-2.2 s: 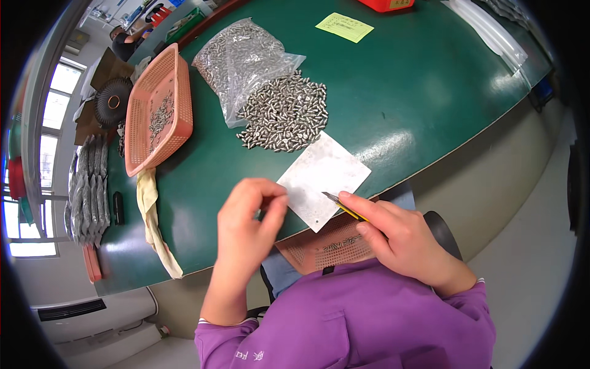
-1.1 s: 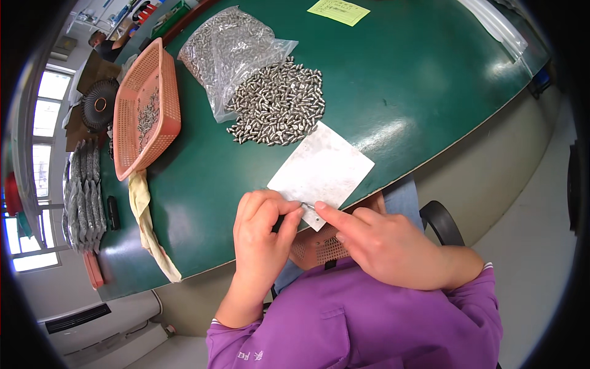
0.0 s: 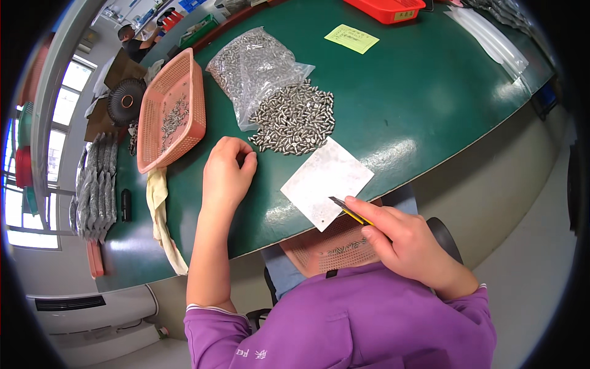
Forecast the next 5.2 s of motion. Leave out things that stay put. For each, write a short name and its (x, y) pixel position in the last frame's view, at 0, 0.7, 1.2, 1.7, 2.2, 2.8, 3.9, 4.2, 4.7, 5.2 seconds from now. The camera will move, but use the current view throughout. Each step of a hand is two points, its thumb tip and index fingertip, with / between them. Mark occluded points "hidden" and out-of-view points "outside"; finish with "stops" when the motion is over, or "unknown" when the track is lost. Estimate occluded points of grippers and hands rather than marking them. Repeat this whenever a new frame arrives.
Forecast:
yellow utility knife: (357, 216) (342, 218) (334, 222) (333, 223) (362, 209) (347, 218) (330, 219) (358, 211) (357, 216) (347, 216)
small metal pin: hidden (257, 151) (257, 151) (257, 151) (257, 151) hidden (309, 204) hidden hidden hidden
left hand: (251, 155)/(245, 153) (308, 211)/(303, 203) (302, 214)/(299, 209) (303, 215)/(300, 211) (282, 198)/(281, 188) (283, 199)/(278, 195) (303, 217)/(299, 214) (283, 193)/(280, 186) (259, 160)/(252, 160) (298, 212)/(294, 205)
right hand: (366, 230)/(350, 198) (351, 235)/(335, 201) (347, 240)/(324, 210) (349, 243)/(323, 211) (367, 225)/(352, 190) (357, 234)/(341, 201) (346, 241)/(325, 207) (364, 226)/(350, 191) (365, 229)/(349, 198) (359, 233)/(341, 197)

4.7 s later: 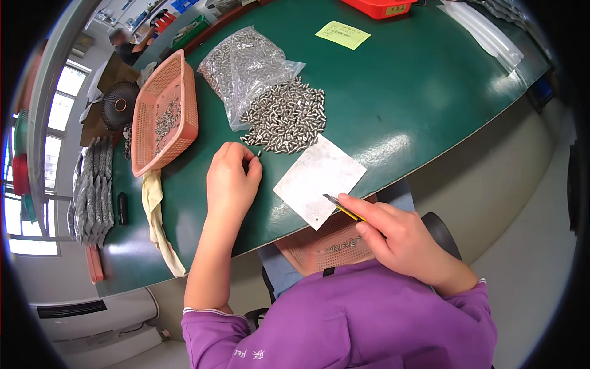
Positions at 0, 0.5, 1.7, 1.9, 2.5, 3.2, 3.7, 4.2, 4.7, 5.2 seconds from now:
yellow utility knife: (351, 214) (342, 214) (329, 220) (327, 219) (341, 212) (338, 215) (337, 215) (330, 219) (328, 223) (347, 215)
small metal pin: hidden (296, 207) (304, 209) (304, 209) (311, 224) hidden hidden hidden hidden hidden
small metal pin: (259, 154) (259, 154) (259, 154) (259, 154) (259, 154) (269, 171) (277, 183) (306, 207) (307, 207) hidden
left hand: (252, 160)/(245, 160) (292, 211)/(288, 205) (298, 215)/(296, 208) (298, 215)/(294, 210) (300, 224)/(299, 216) (278, 191)/(274, 188) (271, 190)/(267, 185) (298, 215)/(296, 210) (300, 216)/(296, 211) (265, 161)/(262, 155)
right hand: (360, 227)/(343, 196) (354, 231)/(335, 195) (346, 240)/(321, 209) (344, 241)/(318, 207) (351, 231)/(333, 196) (353, 228)/(332, 200) (352, 228)/(332, 200) (346, 239)/(323, 207) (347, 244)/(318, 212) (359, 229)/(339, 197)

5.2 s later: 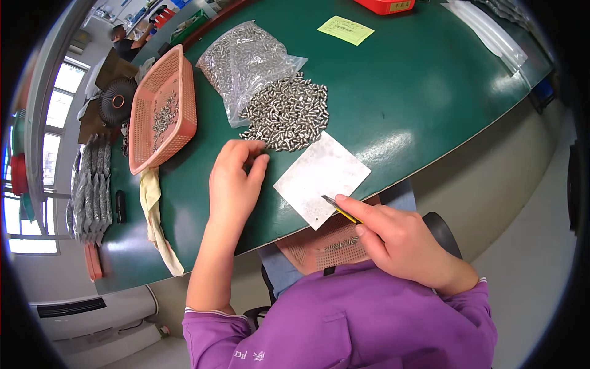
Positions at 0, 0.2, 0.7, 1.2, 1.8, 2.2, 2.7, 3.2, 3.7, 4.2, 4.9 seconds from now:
yellow utility knife: (348, 215) (351, 217) (340, 216) (331, 221) (345, 215) (354, 218) (351, 215) (339, 216) (332, 221) (328, 220) (326, 219)
small metal pin: hidden (268, 146) (304, 208) (309, 210) (317, 231) hidden hidden hidden hidden hidden hidden
small metal pin: hidden hidden hidden hidden hidden hidden (269, 151) (309, 203) (305, 208) stops
left hand: (265, 158)/(261, 152) (261, 149)/(257, 145) (297, 212)/(292, 205) (302, 216)/(296, 210) (308, 233)/(307, 221) (265, 151)/(259, 146) (268, 160)/(262, 155) (302, 208)/(300, 203) (297, 213)/(292, 207) (298, 214)/(294, 210) (299, 215)/(294, 212)
right hand: (360, 229)/(341, 197) (360, 230)/(343, 199) (353, 231)/(332, 199) (348, 243)/(322, 210) (357, 231)/(336, 197) (363, 230)/(345, 197) (361, 229)/(343, 197) (351, 233)/(332, 199) (350, 240)/(324, 208) (346, 242)/(321, 209) (346, 241)/(319, 210)

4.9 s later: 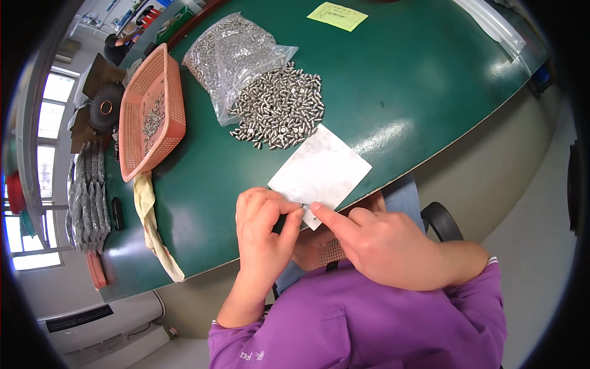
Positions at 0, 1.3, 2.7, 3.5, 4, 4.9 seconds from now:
yellow utility knife: (327, 219) (331, 218) (376, 214) (367, 222) (368, 222) (332, 218)
small metal pin: hidden hidden hidden (233, 192) (258, 199) (304, 211)
left hand: (298, 214)/(293, 212) (297, 211)/(293, 211) (255, 150)/(250, 147) (218, 196)/(210, 195) (199, 212)/(194, 215) (296, 217)/(295, 211)
right hand: (349, 239)/(319, 209) (349, 238)/(321, 207) (373, 228)/(361, 185) (368, 236)/(352, 198) (369, 237)/(353, 199) (348, 240)/(326, 206)

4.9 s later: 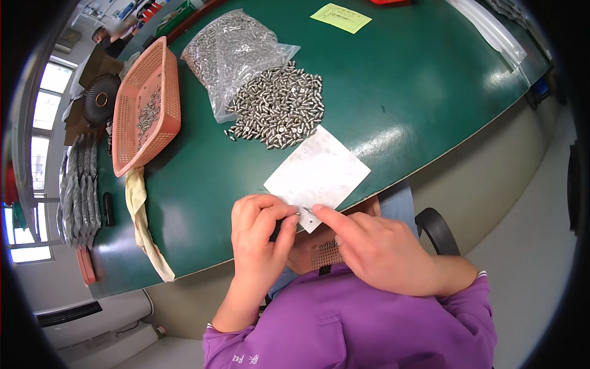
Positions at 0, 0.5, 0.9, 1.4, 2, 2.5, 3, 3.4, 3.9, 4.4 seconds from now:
yellow utility knife: (327, 220) (326, 224) (327, 224) (361, 218) (344, 225) (327, 223) (328, 222) (327, 224) (336, 224) (360, 223)
left hand: (291, 218)/(290, 212) (295, 220)/(289, 218) (296, 220)/(290, 217) (245, 183)/(244, 171) (263, 193)/(258, 188) (296, 216)/(291, 216) (297, 216)/(294, 217) (297, 218)/(294, 217) (308, 240)/(308, 231) (222, 138)/(222, 129)
right hand: (343, 242)/(322, 207) (344, 251)/(316, 212) (344, 254)/(314, 213) (369, 232)/(351, 197) (355, 239)/(336, 206) (345, 244)/(319, 211) (347, 245)/(320, 211) (346, 246)/(320, 210) (352, 239)/(327, 205) (365, 237)/(347, 204)

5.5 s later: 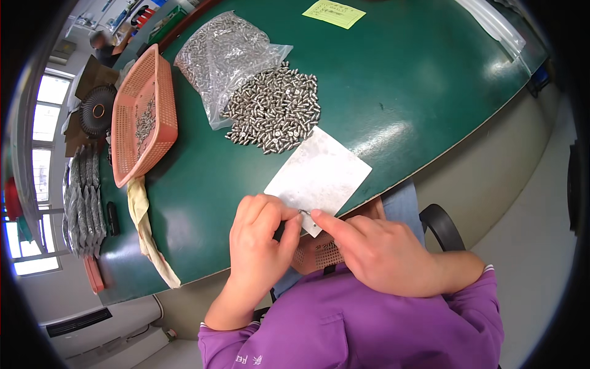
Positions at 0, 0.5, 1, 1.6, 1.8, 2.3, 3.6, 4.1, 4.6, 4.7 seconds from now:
yellow utility knife: (327, 225) (326, 224) (331, 220) (328, 222) (329, 220) (330, 224) (332, 254) (331, 256) (334, 271) (333, 271)
small metal pin: (301, 212) (302, 213) (295, 212) (308, 242) (311, 243) (320, 249) (295, 250) stops
left hand: (294, 217)/(290, 217) (295, 218)/(290, 218) (289, 218)/(285, 216) (305, 245)/(303, 236) (308, 244)/(304, 238) (316, 249)/(312, 244) (284, 251)/(288, 243) (289, 249)/(294, 242) stops
right hand: (346, 247)/(318, 212) (347, 246)/(320, 210) (345, 234)/(324, 197) (312, 246)/(299, 225) (316, 246)/(302, 226) (322, 253)/(311, 236) (329, 264)/(306, 237) (328, 264)/(311, 243) (325, 265)/(305, 265) (325, 262)/(304, 265)

